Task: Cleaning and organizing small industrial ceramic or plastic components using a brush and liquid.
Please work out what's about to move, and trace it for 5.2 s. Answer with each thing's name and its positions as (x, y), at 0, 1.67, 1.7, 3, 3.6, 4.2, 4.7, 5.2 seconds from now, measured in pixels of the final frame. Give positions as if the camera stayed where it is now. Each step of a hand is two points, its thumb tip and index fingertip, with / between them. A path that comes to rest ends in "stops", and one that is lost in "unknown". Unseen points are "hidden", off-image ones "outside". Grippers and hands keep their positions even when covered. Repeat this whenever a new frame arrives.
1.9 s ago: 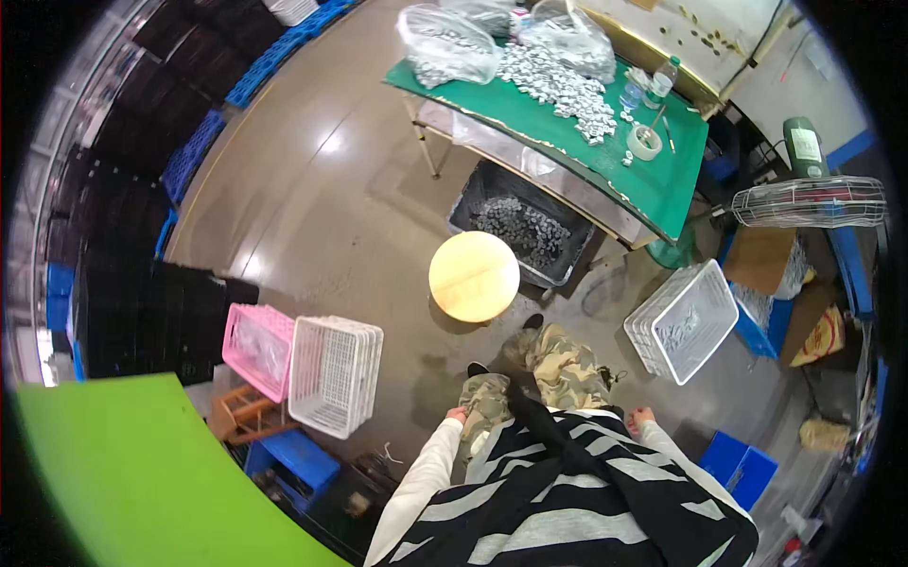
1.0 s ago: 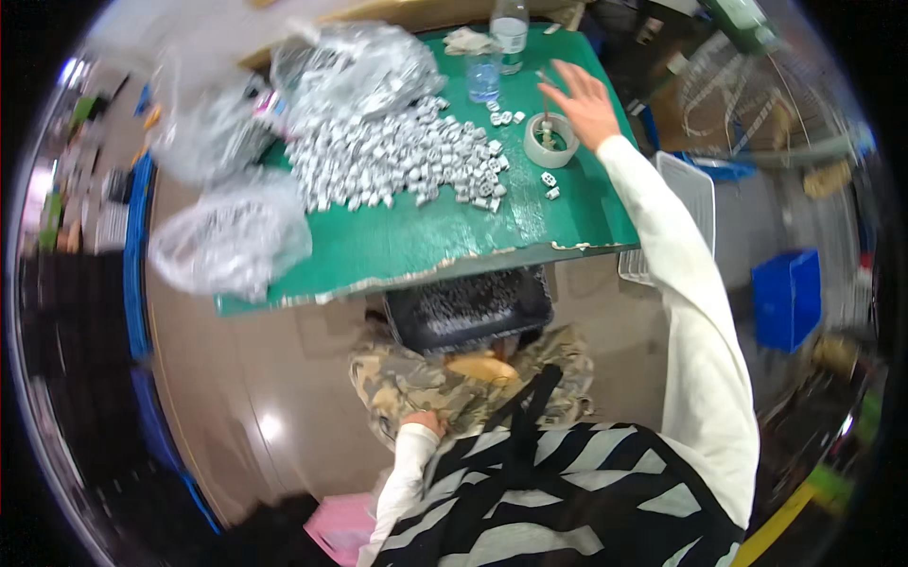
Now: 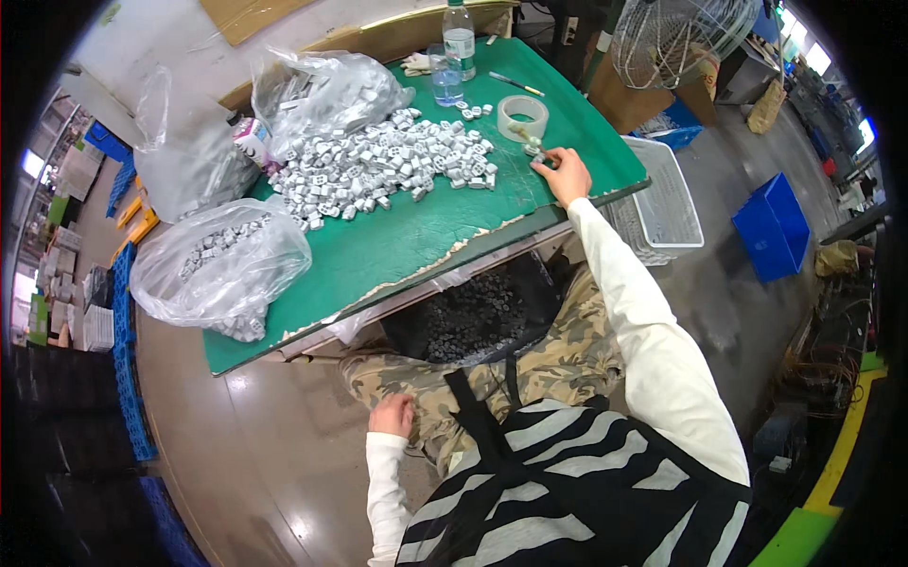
wooden stick with cloth swab: (531, 145) (426, 202) (427, 201) (433, 224) (473, 227) (471, 223) (468, 232) (447, 238)
small gray component: hidden (402, 256) (402, 256) (419, 251) (423, 251) (420, 251) (409, 252) (419, 252)
small gray component: hidden (416, 250) (417, 251) (432, 246) (434, 246) (432, 245) stops
small gray component: hidden (429, 224) (431, 230) (447, 242) (444, 240) (444, 238) hidden hidden
left hand: (408, 404)/(408, 397) (428, 260)/(409, 233) (429, 260)/(410, 233) (430, 265)/(420, 234) (451, 253)/(420, 221) (449, 252)/(417, 223) (433, 267)/(394, 224) (432, 259)/(400, 234)
right hand: (533, 167)/(548, 157) (430, 234)/(441, 222) (430, 236)/(442, 225) (458, 249)/(455, 228) (501, 216)/(504, 214) (498, 209)/(500, 205) (493, 218)/(495, 216) (474, 223)/(475, 218)

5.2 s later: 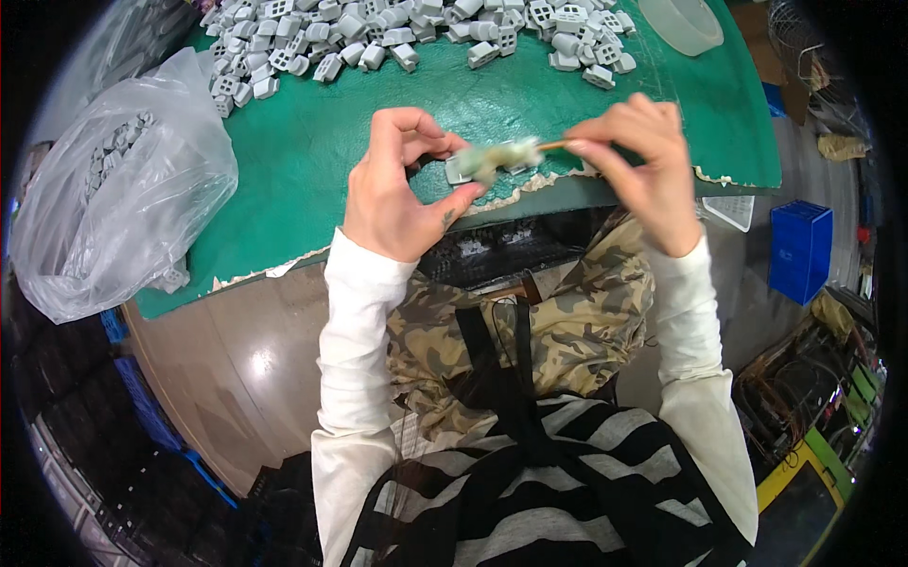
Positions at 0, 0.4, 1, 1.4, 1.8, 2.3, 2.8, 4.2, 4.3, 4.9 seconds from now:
wooden stick with cloth swab: (514, 152) (539, 152) (591, 139) (593, 124) (558, 160) (572, 154) (544, 160) (606, 139) (634, 122) outside
small gray component: (458, 170) (461, 172) (482, 165) (471, 170) (476, 168) (468, 171) (473, 172) hidden hidden hidden
small gray component: (474, 165) (482, 165) (506, 159) (491, 163) (498, 164) (497, 167) hidden hidden hidden hidden
small gray component: hidden hidden hidden hidden hidden hidden hidden hidden (494, 119) (451, 168)
left hand: (476, 182)/(430, 131) (479, 184)/(437, 133) (507, 182)/(466, 108) (528, 176)/(487, 104) (523, 179)/(459, 99) (500, 187)/(460, 97) (493, 179)/(447, 110) (480, 55)/(449, 48) (497, 118)/(477, 110) (455, 179)/(449, 153)
right hand: (573, 146)/(576, 139) (590, 145)/(593, 139) (638, 151)/(640, 145) (642, 146)/(642, 140) (616, 175)/(616, 171) (627, 169)/(629, 165) (616, 160)/(629, 163) (628, 191)/(617, 191) (645, 170)/(635, 173) (476, 53)/(498, 19)

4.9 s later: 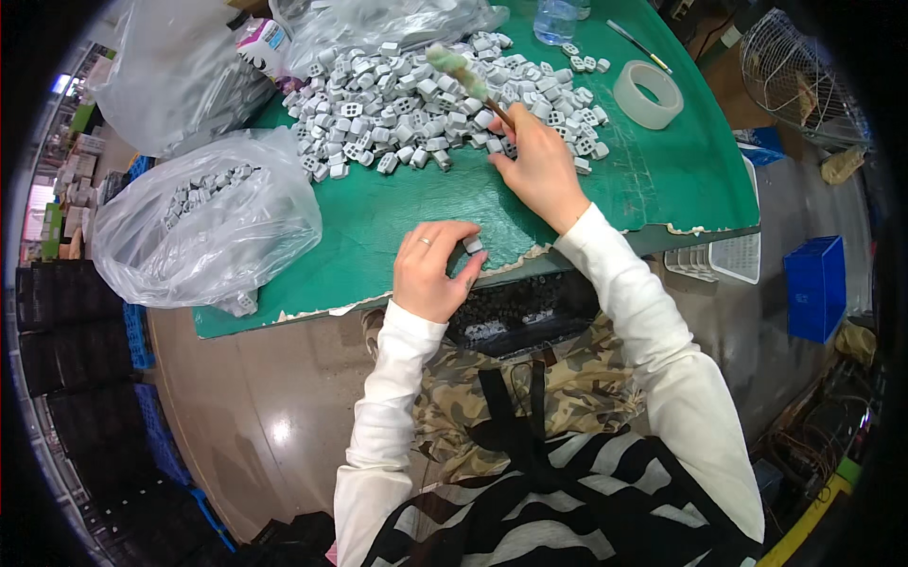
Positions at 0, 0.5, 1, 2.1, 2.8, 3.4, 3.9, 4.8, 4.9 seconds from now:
wooden stick with cloth swab: (472, 82) (544, 110) (535, 90) (522, 144) (517, 156) (571, 225) (563, 223) (524, 228) (491, 238)
small gray component: (472, 244) (476, 240) (476, 240) (476, 240) (505, 235) (526, 231) (523, 231) hidden hidden
small gray component: (495, 145) (500, 200) (509, 233) (517, 225) (523, 231) hidden hidden (525, 233) (525, 233)
small gray component: hidden hidden hidden (472, 247) (465, 244) (494, 237) (492, 239) (474, 241) (474, 241)
small gray component: hidden hidden hidden (483, 233) (481, 241) (508, 235) (507, 235) hidden hidden
left hand: (476, 253)/(471, 233) (479, 242)/(473, 219) (435, 188)/(432, 177) (479, 259)/(468, 224) (485, 260)/(482, 229) (530, 253)/(508, 196) (526, 245)/(501, 198) (494, 256)/(456, 206) (491, 253)/(454, 209)
right hand: (490, 156)/(504, 127) (512, 211)/(545, 187) (516, 177)/(545, 157) (518, 231)/(552, 217) (518, 247)/(526, 216) (613, 233)/(616, 227) (606, 219)/(604, 207) (583, 225)/(569, 212) (552, 230)/(537, 217)

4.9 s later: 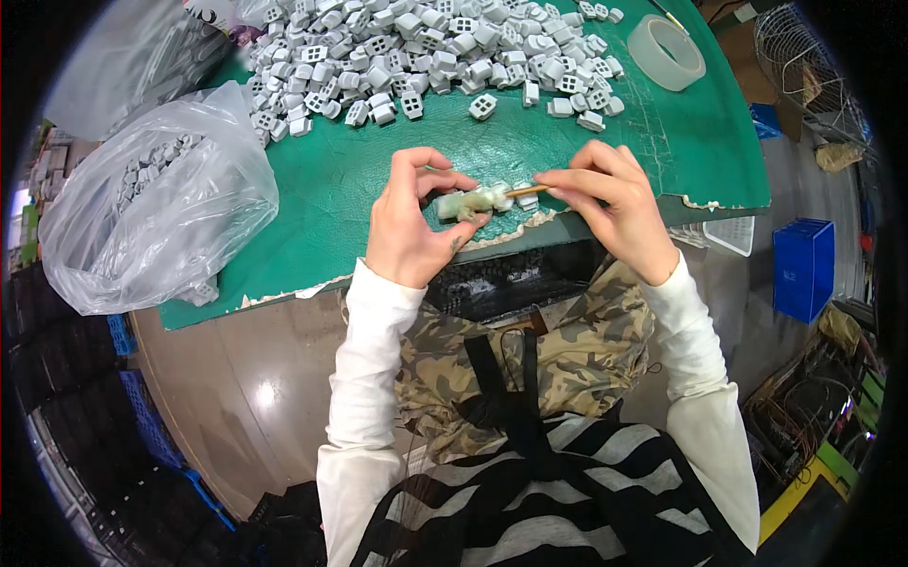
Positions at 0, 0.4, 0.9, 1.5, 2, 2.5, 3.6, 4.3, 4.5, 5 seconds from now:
wooden stick with cloth swab: (487, 200) (495, 195) (541, 181) (506, 204) (608, 46) (612, 70) (583, 37) (537, 95) (540, 77) (566, 84)
small gray component: (528, 200) (528, 200) (528, 200) (547, 244) hidden hidden hidden hidden hidden hidden
small gray component: hidden hidden (483, 196) (500, 254) hidden hidden hidden hidden hidden hidden
small gray component: hidden hidden hidden hidden hidden (510, 177) (529, 176) (532, 179) (527, 179) (497, 197)
small gray component: hidden hidden hidden hidden (608, 124) (561, 175) stops
small gray component: hidden hidden hidden hidden hidden hidden (504, 174) (509, 184) (506, 184) (476, 201)
small gray component: hidden hidden hidden hidden hidden hidden hidden (581, 160) (557, 158) (534, 182)
left hand: (487, 217)/(443, 165) (481, 215)/(434, 169) (483, 209)/(437, 168) (517, 301)/(511, 232) (498, 118)/(503, 82) (513, 186)/(501, 161) (517, 193)/(501, 161) (525, 206)/(520, 150) (529, 204)/(523, 154) (415, 102)/(398, 75)
right hand: (560, 193)/(543, 177) (567, 190)/(552, 173) (604, 184)/(593, 167) (560, 236)/(557, 233) (586, 121)/(620, 109) (543, 166)/(574, 136) (553, 133)/(577, 114) (585, 176)/(598, 142) (558, 175)/(570, 133) (538, 199)/(585, 162)

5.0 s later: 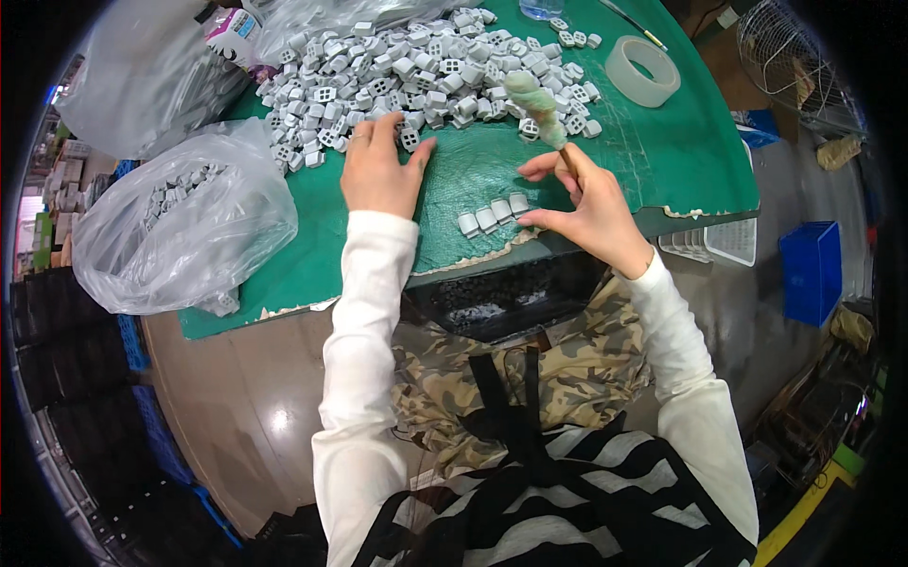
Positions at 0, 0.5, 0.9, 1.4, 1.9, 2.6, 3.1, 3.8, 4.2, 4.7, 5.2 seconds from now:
wooden stick with cloth swab: (542, 113) (525, 125) (523, 132) (549, 211) (519, 218) (497, 214) (503, 219) (486, 141) (500, 224) (600, 79) (560, 86)
small gray component: (485, 218) (485, 218) (485, 218) (499, 217) hidden hidden hidden (481, 225) (496, 286) hidden hidden
small gray component: (501, 210) (501, 210) (501, 210) (501, 210) (501, 210) (501, 210) (501, 210) (501, 210) (509, 279) hidden hidden
small gray component: (468, 224) (468, 224) (468, 224) (482, 224) (473, 225) hidden hidden (462, 228) (489, 297) hidden hidden
small gray component: (519, 204) (521, 202) (517, 215) (517, 215) (517, 215) (517, 215) (517, 215) (517, 215) (527, 275) hidden hidden
small gray component: hidden (446, 232) (446, 232) (466, 226) hidden hidden (445, 231) hidden hidden hidden hidden
left hand: (415, 138)/(399, 114) (457, 253)/(437, 215) (468, 251)/(454, 195) (514, 235)/(490, 183) (508, 236)/(481, 191) (509, 234)/(481, 189) (475, 241)/(431, 188) (509, 266)/(460, 190) (524, 315)/(489, 248) (429, 186)/(414, 172) (434, 193)/(423, 170)
right hand: (525, 219)/(564, 183) (528, 222)/(528, 177) (531, 207)/(555, 193) (602, 217)/(595, 207) (582, 217)/(570, 200) (552, 212)/(539, 198) (562, 220)/(546, 206) (536, 183)/(534, 182) (545, 260)/(545, 252) (554, 149)/(581, 137) (501, 206)/(544, 180)

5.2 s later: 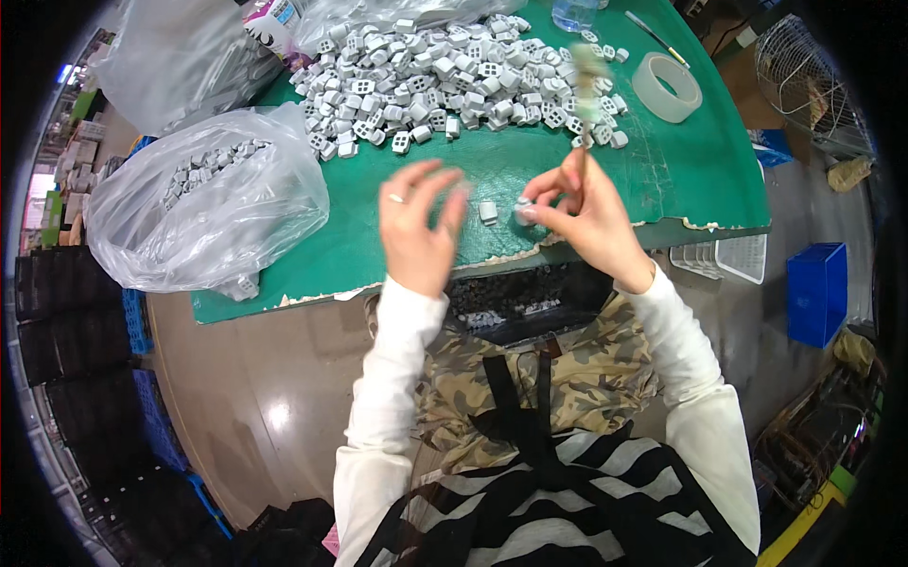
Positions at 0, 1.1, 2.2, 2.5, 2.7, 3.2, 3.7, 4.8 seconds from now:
wooden stick with cloth swab: (587, 96) (509, 106) (597, 119) (574, 120) (564, 125) (590, 130) (576, 201) (550, 206)
small gray component: (488, 213) (488, 213) (488, 213) (488, 213) (510, 204) (517, 210) (533, 205) hidden
small gray component: (524, 211) (509, 206) (538, 199) (533, 202) (533, 202) (533, 202) hidden hidden
small gray component: hidden (468, 216) (485, 211) (490, 210) (495, 210) (499, 211) (518, 212) (499, 212)
small gray component: hidden (533, 182) (567, 185) (555, 189) (546, 200) (549, 203) hidden hidden
left hand: (459, 193)/(451, 170) (475, 235)/(477, 191) (533, 213)/(526, 191) (507, 231)/(480, 188) (512, 226)/(502, 190) (513, 228)/(500, 162) (546, 221)/(522, 173) (524, 230)/(501, 175)
right hand: (525, 208)/(567, 186) (532, 189)/(548, 163) (570, 186)/(602, 188) (554, 194)/(582, 187) (547, 209)/(564, 188) (600, 191)/(606, 189) (624, 213)/(629, 204) (603, 202)/(605, 193)

